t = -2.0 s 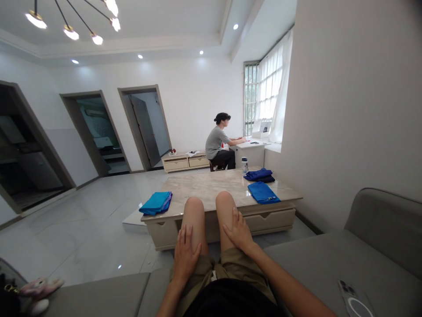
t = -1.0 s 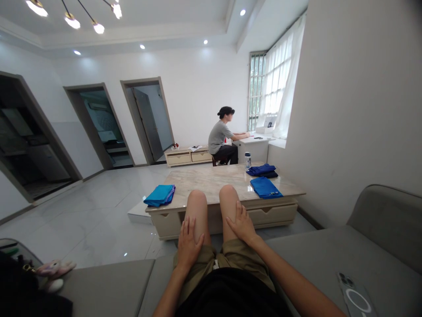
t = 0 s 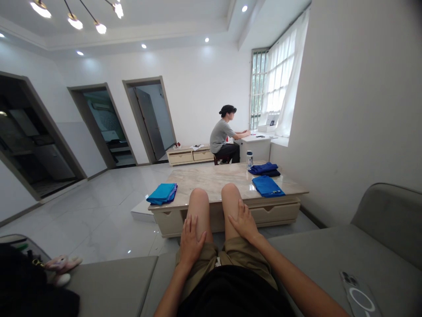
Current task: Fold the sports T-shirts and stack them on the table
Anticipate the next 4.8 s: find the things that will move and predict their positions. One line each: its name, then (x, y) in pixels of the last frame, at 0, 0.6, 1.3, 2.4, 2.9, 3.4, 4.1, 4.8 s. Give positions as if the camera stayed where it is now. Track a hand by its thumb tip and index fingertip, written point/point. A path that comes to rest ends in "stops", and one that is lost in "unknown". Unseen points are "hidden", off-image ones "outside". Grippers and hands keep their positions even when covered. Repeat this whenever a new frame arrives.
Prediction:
royal blue Yantai Marathon T-shirt: (267, 185) (267, 185) (267, 185) (264, 181) (243, 159) (216, 153) (212, 163) (194, 169)
left hand: (201, 231)/(196, 215) (201, 231)/(196, 216) (189, 232)/(190, 222) (213, 197)/(210, 189) (202, 196)/(200, 191) (213, 157)/(213, 156) (202, 156)/(202, 160) (195, 157)/(194, 163)
right hand: (231, 215)/(240, 200) (231, 215)/(240, 200) (240, 218)/(240, 214) (261, 189)/(263, 190) (249, 149)/(250, 152) (215, 137)/(216, 142) (215, 150)/(216, 157) (212, 166)/(213, 169)

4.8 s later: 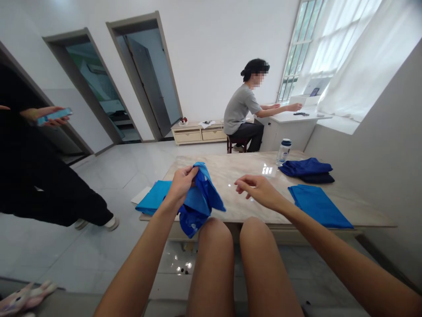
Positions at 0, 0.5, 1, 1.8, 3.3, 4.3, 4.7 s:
royal blue Yantai Marathon T-shirt: (199, 199) (226, 198) (237, 198) (220, 196) (209, 179) (236, 168) (232, 161)
left hand: (204, 165)/(201, 172) (201, 158)/(199, 163) (191, 155)/(194, 154) (203, 172)/(199, 175) (183, 136)/(178, 138) (180, 144)/(174, 146) (261, 174)/(260, 180)
right hand: (235, 182)/(236, 184) (234, 170)/(233, 171) (258, 138)/(252, 140) (245, 150)/(243, 158) (231, 158)/(234, 163) (303, 97)/(294, 109) (177, 114)/(181, 114)

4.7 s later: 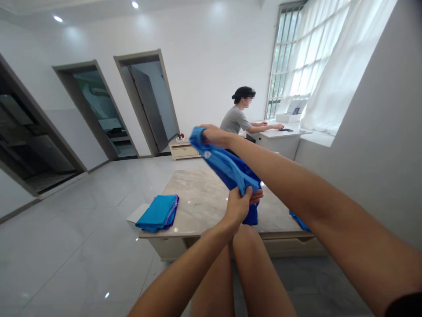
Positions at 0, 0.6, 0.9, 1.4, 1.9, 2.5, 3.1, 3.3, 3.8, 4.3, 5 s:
royal blue Yantai Marathon T-shirt: (232, 172) (219, 227) (223, 228) (222, 219) (234, 211) (230, 222) (226, 209) (232, 193) (236, 196) (235, 215) (229, 218)
left hand: (256, 182)/(256, 187) (210, 209)/(208, 209) (210, 226)/(208, 222) (208, 208)/(205, 211) (209, 203)/(210, 198) (211, 200)/(215, 201) (206, 184)/(207, 186) (204, 194)/(200, 191) (183, 165)/(182, 170) (158, 184)/(162, 189) (208, 212)/(206, 204)
right hand: (186, 135)/(188, 135) (251, 203)/(252, 202) (238, 228)/(241, 223) (241, 211)/(240, 210) (267, 196)/(260, 188) (255, 216)/(256, 215) (262, 195)/(254, 192) (272, 165)/(267, 164) (279, 155)/(275, 159) (294, 167)/(289, 165) (248, 207)/(247, 199)

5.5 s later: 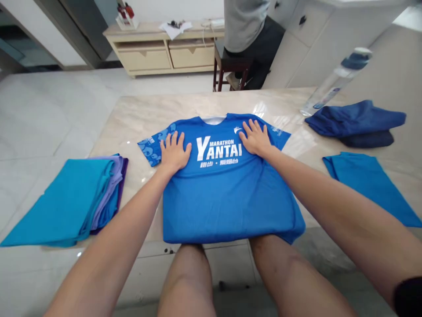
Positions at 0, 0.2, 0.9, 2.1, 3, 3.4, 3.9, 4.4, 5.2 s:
royal blue Yantai Marathon T-shirt: (223, 179) (225, 181) (224, 216) (234, 204) (240, 218) (239, 211) (240, 209) (232, 185) (234, 201)
left hand: (191, 148)/(184, 137) (197, 153)/(190, 139) (177, 208)/(171, 204) (171, 173)/(169, 176) (186, 195)/(174, 193) (195, 187)/(188, 178) (202, 184)/(194, 187) (189, 139)/(183, 139) (172, 242)/(177, 222)
right hand: (239, 137)/(243, 127) (235, 143)/(237, 131) (278, 194)/(282, 196) (300, 169)/(303, 170) (307, 175)/(309, 172) (285, 178)/(285, 173) (278, 178)/(279, 175) (260, 131)/(262, 131) (310, 203)/(305, 202)

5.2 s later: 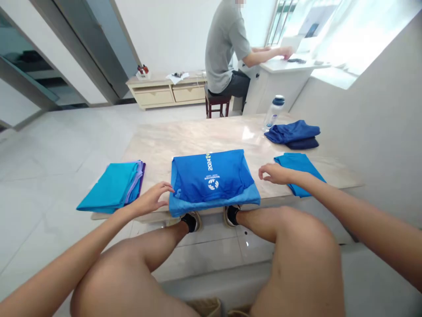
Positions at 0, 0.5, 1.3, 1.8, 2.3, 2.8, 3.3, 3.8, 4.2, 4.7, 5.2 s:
royal blue Yantai Marathon T-shirt: (213, 180) (212, 178) (212, 169) (210, 170) (210, 171) (209, 172) (210, 170) (209, 172) stops
left hand: (172, 204)/(176, 195) (189, 183)/(186, 172) (174, 176)/(171, 181) (179, 176)/(173, 180) (176, 186)/(166, 190) (170, 186)/(163, 186) (186, 197)/(186, 192) (187, 190)/(185, 193) (185, 194)/(184, 198) (216, 178)/(217, 180) (249, 180)/(244, 174)
right hand: (263, 180)/(260, 180) (227, 179)/(227, 167) (248, 168)/(250, 173) (242, 166)/(248, 166) (245, 178)/(253, 178) (248, 185)/(258, 185) (227, 197)/(224, 190) (230, 189)/(228, 190) (241, 192)/(237, 189) (253, 156)/(250, 158) (260, 165)/(258, 167)

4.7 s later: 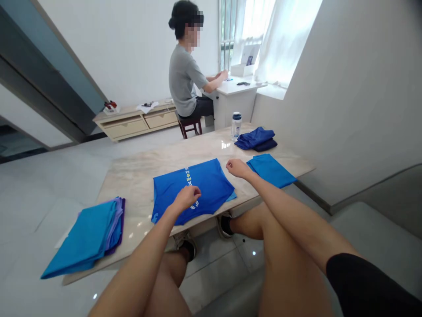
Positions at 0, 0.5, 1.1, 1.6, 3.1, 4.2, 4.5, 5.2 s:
royal blue Yantai Marathon T-shirt: (191, 192) (191, 192) (206, 199) (203, 202) (199, 207) (200, 205) (199, 205) (195, 208)
left hand: (199, 195)/(201, 196) (230, 188)/(226, 184) (225, 193)/(227, 191) (192, 207)/(188, 205) (174, 223)/(173, 228) (170, 223)/(173, 223) (175, 218)/(172, 211) (192, 199)/(187, 199)
right hand: (228, 166)/(226, 168) (237, 172)/(236, 174) (228, 166)/(228, 169) (192, 174)/(192, 178) (208, 178)/(207, 177) (193, 176)/(193, 175) (211, 172)/(211, 168) (207, 195)/(211, 194)

